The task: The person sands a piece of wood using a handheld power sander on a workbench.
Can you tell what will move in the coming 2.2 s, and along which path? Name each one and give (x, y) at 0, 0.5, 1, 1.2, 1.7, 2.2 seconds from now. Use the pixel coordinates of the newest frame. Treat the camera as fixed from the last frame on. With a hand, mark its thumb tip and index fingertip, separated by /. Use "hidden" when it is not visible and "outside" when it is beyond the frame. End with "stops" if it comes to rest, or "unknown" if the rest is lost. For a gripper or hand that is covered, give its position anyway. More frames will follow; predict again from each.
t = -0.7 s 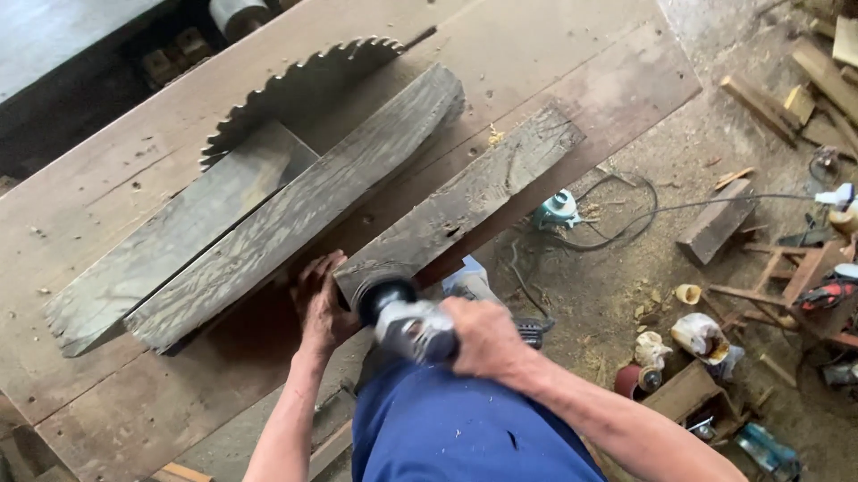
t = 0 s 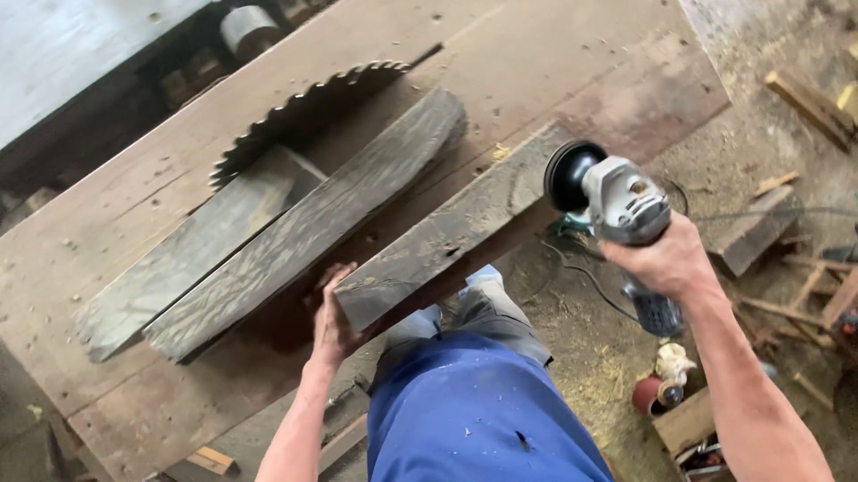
handheld power sander: (630, 214) (466, 329) (525, 288) (648, 230) (640, 223) (436, 283)
short gray wooden beam: (459, 228) (493, 234) (488, 241) (485, 244) (432, 252) (451, 218)
left hand: (384, 318)/(344, 270) (371, 303)/(370, 280) (377, 310)/(373, 285) (369, 306)/(369, 292) (309, 319)/(323, 312) (384, 359)/(333, 297)
right hand: (604, 252)/(620, 228) (479, 384)/(501, 333) (519, 345)/(553, 309) (625, 272)/(643, 250) (619, 271)/(630, 254) (449, 330)/(478, 286)

